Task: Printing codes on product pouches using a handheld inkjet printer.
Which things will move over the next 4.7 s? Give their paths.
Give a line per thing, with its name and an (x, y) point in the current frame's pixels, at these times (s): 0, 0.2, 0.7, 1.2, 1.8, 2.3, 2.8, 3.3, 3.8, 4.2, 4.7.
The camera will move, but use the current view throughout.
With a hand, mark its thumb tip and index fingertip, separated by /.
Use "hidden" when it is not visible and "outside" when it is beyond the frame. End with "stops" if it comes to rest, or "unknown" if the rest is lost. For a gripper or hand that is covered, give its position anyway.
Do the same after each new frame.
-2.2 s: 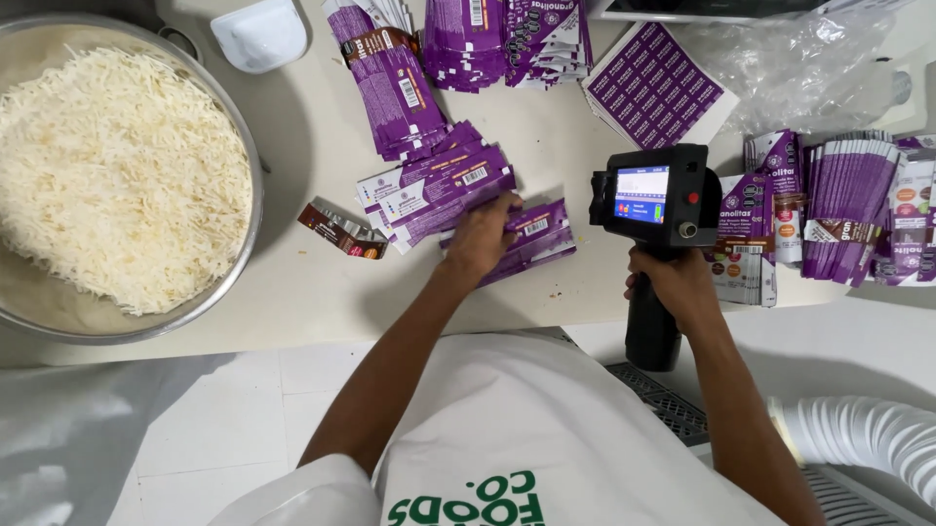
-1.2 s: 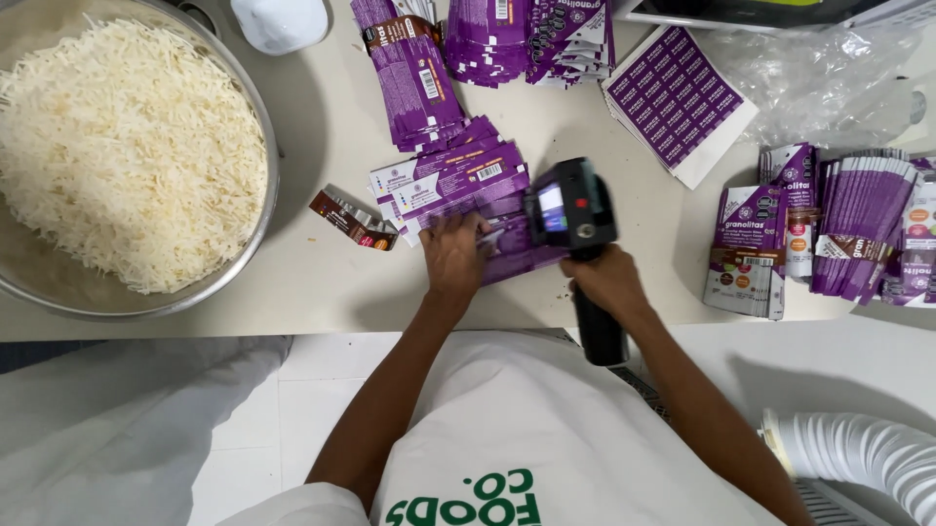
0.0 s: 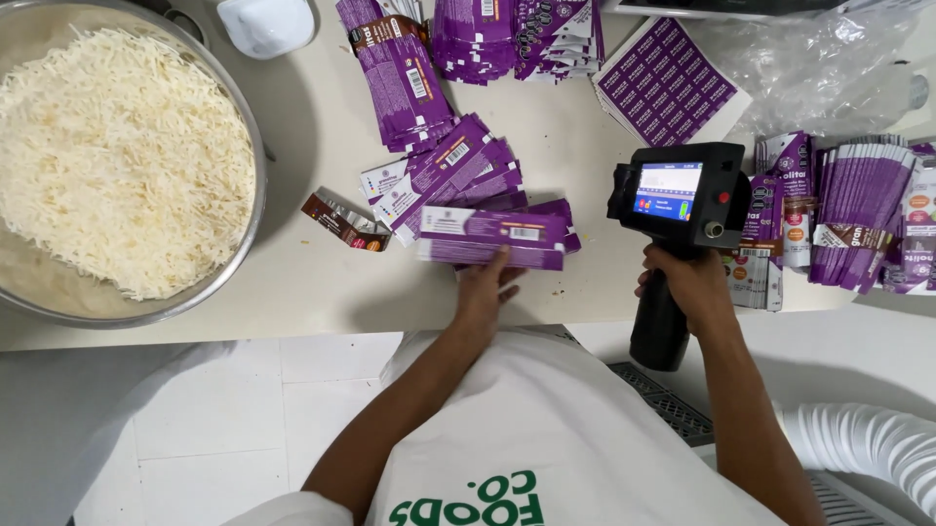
black handheld inkjet printer: (679, 224) (673, 226) (625, 239) (538, 235) (565, 228) (642, 222) (542, 231) (611, 209) (580, 220) (566, 224) (606, 215)
purple and white pouch: (491, 237) (503, 246) (511, 241) (479, 242) hidden hidden hidden hidden hidden hidden hidden
purple and white pouch: hidden hidden hidden hidden hidden (509, 237) (488, 241) (466, 193) (444, 178) hidden hidden
purple and white pouch: hidden hidden hidden hidden hidden hidden hidden hidden hidden (497, 228) (472, 190)
left hand: (508, 244)/(506, 249) (527, 291)/(526, 271) (480, 253)/(471, 225) (474, 254)/(467, 232) (485, 251)/(468, 224) (495, 268)/(492, 257) (477, 259)/(469, 234) (439, 216)/(424, 187) (487, 245)/(478, 237) (501, 239)/(478, 225) (445, 205)/(435, 181)
right hand: (637, 264)/(645, 261) (635, 267)/(640, 267) (593, 273)/(604, 281) (524, 276)/(539, 271) (540, 270)/(553, 274) (590, 264)/(616, 259) (530, 272)/(545, 269) (584, 252)/(598, 258) (566, 258)/(578, 263) (556, 265)/(567, 268) (581, 255)/(593, 265)

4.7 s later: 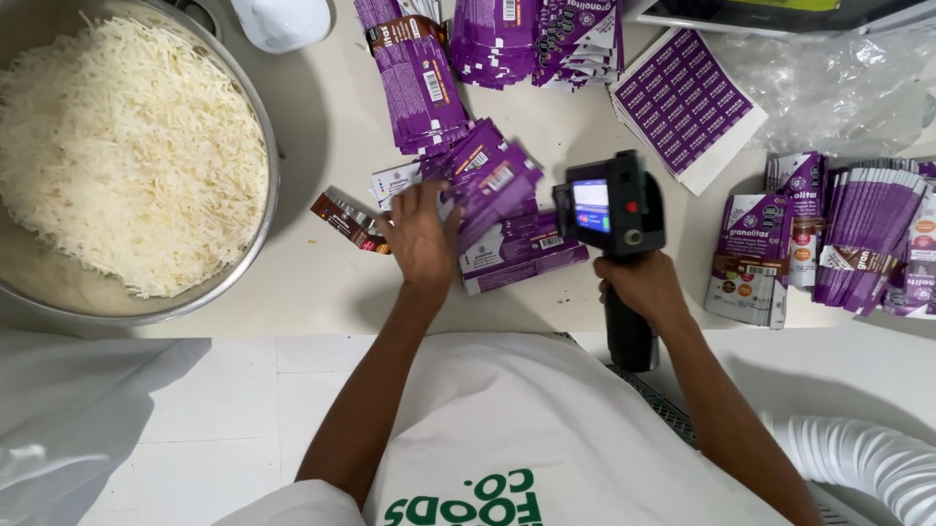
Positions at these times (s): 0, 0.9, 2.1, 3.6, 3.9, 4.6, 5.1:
black handheld inkjet printer: (619, 229) (658, 240) (666, 258) (634, 276) (593, 281) (591, 277) (643, 267)
purple and white pouch: hidden hidden (523, 244) (536, 271) (478, 218) hidden hidden
purple and white pouch: hidden hidden hidden hidden hidden (526, 273) (511, 235)
left hand: (455, 210)/(446, 186) (491, 253)/(486, 240) (477, 214)/(443, 153) (501, 279)/(495, 275) (514, 283)/(504, 263) (515, 284)/(509, 260) (471, 242)/(462, 228)
right hand: (592, 269)/(603, 279) (616, 280)/(627, 290) (625, 296)/(637, 306) (603, 313)/(615, 323) (578, 321)/(588, 325) (579, 317)/(586, 321) (618, 304)/(625, 309)

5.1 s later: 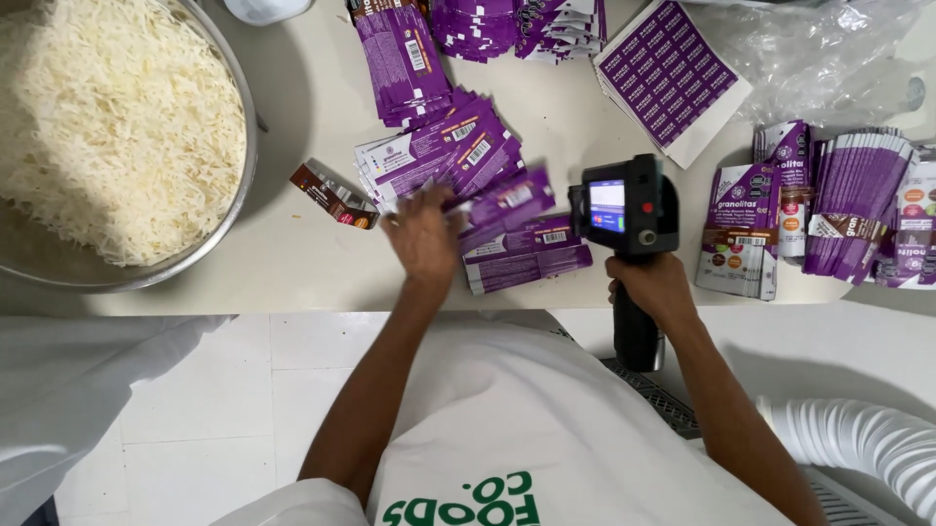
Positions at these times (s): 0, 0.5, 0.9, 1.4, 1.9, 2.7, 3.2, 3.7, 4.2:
black handheld inkjet printer: (629, 231) (594, 235) (605, 235) (622, 238) (574, 237) (589, 233) (565, 246) (615, 235) (623, 233)
purple and white pouch: (497, 207) (489, 198) (480, 193) (464, 179) (464, 179) (464, 179) hidden hidden hidden
purple and white pouch: (529, 245) (529, 245) (529, 245) (529, 245) (529, 245) (514, 238) (465, 193) hidden hidden
left hand: (458, 215)/(448, 200) (464, 233)/(451, 191) (443, 214)/(438, 193) (501, 242)/(488, 222) (494, 246)/(488, 229) (495, 240)/(488, 230) (500, 252)/(495, 234) (462, 213)/(452, 202) (500, 259)/(492, 246)
right hand: (604, 269)/(612, 276) (569, 273)/(580, 283) (579, 273)/(590, 287) (596, 280)/(604, 289) (560, 274)/(569, 280) (575, 273)/(583, 283) (557, 286)/(564, 293) (593, 275)/(602, 284) (600, 273)/(608, 283)

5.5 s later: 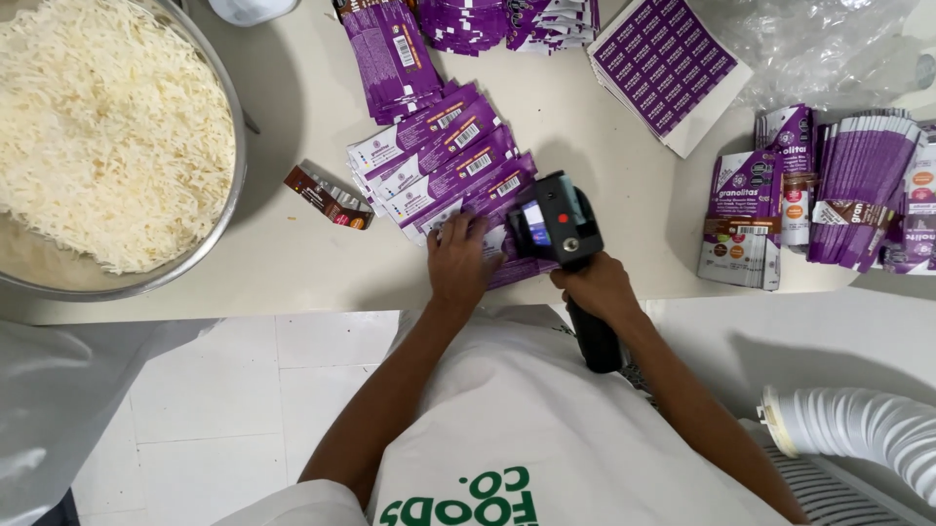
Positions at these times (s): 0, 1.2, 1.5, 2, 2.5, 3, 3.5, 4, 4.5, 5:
black handheld inkjet printer: (562, 243) (599, 243) (566, 248) (568, 249) (596, 234) (627, 227) (566, 235) (575, 240) (619, 231) (563, 238)
purple and white pouch: hidden hidden hidden hidden (511, 241) (517, 225) (458, 173) hidden hidden hidden
purple and white pouch: hidden hidden hidden hidden hidden hidden hidden (508, 238) (484, 189) (462, 178)
left hand: (502, 256)/(487, 222) (480, 205)/(476, 197) (500, 257)/(489, 244) (505, 256)/(490, 241) (475, 221)/(462, 201) (486, 234)/(478, 239) (497, 246)/(490, 225) (514, 241)/(491, 228) (452, 205)/(440, 193) (493, 243)/(488, 230)
right hand: (556, 281)/(564, 285) (582, 284)/(592, 292) (561, 284)/(569, 292) (559, 291)/(569, 293) (579, 277)/(588, 283) (599, 261)/(605, 273) (553, 273)/(566, 277) (559, 280)/(572, 285) (595, 268)/(603, 280) (555, 273)/(565, 277)

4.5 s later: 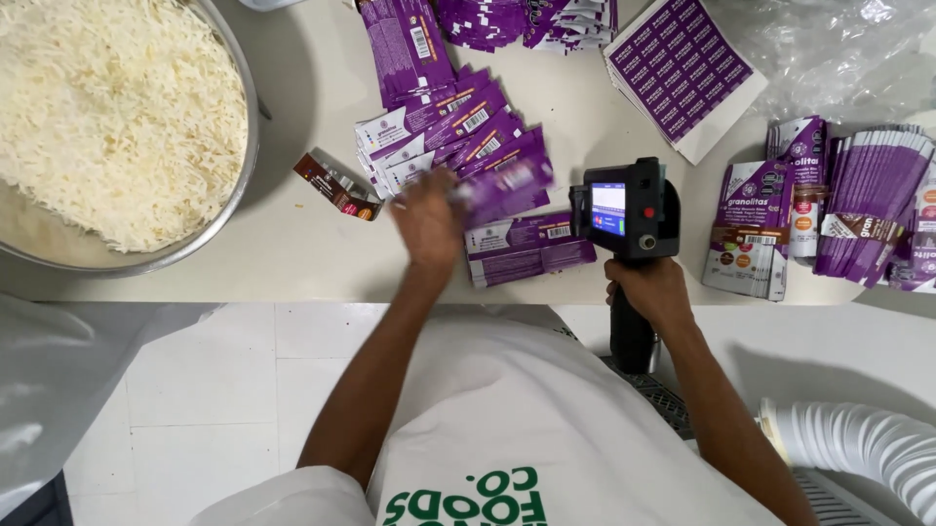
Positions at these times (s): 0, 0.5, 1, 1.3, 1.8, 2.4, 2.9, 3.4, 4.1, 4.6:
black handheld inkjet printer: (629, 234) (572, 239) (650, 236) (569, 242) (630, 236) (635, 236) (603, 236) (578, 247) (574, 246) (601, 239)
purple and white pouch: (494, 186) (473, 174) hidden hidden hidden hidden hidden hidden hidden hidden
purple and white pouch: (524, 237) (524, 237) (510, 196) (484, 177) hidden hidden hidden hidden hidden hidden
purple and white pouch: hidden hidden hidden hidden (526, 238) (512, 198) (484, 178) hidden hidden hidden
left hand: (461, 201)/(450, 187) (500, 241)/(496, 227) (470, 215)/(469, 202) (511, 243)/(496, 226) (462, 197)/(452, 183) (477, 216)/(459, 195) (510, 228)/(499, 230) (510, 253)/(500, 238) (508, 242)/(500, 224) (506, 245)/(502, 237)
right hand: (603, 271)/(611, 283) (562, 273)/(572, 278) (612, 271)/(624, 279) (558, 279)/(567, 283) (604, 273)/(613, 281) (609, 273)/(618, 281) (586, 271)/(596, 280) (566, 287)/(577, 289) (560, 285)/(570, 287) (587, 276)/(596, 281)

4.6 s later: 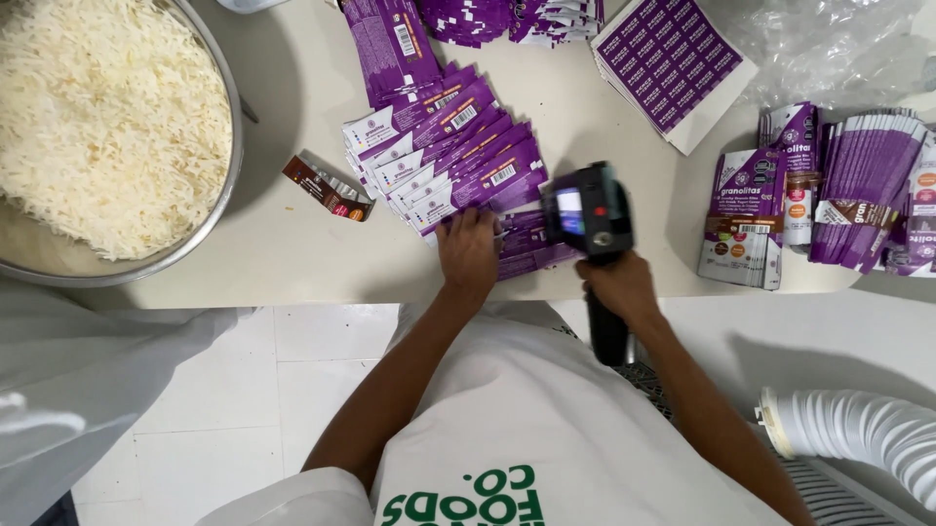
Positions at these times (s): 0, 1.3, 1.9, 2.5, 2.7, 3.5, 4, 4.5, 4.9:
black handheld inkjet printer: (592, 234) (572, 241) (650, 232) (655, 232) (658, 236) (676, 242) (661, 237) (552, 229) (631, 218)
fanned pile of purple pouches: (443, 152) (443, 152) (443, 152) (445, 142) (438, 134) (437, 145) stops
purple and white pouch: hidden hidden hidden (527, 243) (527, 243) (510, 175) (528, 227) (498, 230) (483, 181)
left hand: (498, 242)/(494, 235) (495, 245)/(487, 231) (494, 248)/(489, 225) (469, 196)/(469, 176) (461, 175)/(467, 160) (500, 193)/(498, 187) (501, 241)/(493, 222) (488, 245)/(479, 224) (443, 202)/(432, 177)
right hand: (579, 272)/(588, 277) (563, 276)/(576, 282) (617, 269)/(623, 275) (611, 263)/(630, 270) (608, 267)/(631, 270) (644, 279)/(648, 280) (628, 275)/(636, 279) (540, 267)/(551, 264) (601, 259)/(612, 261)

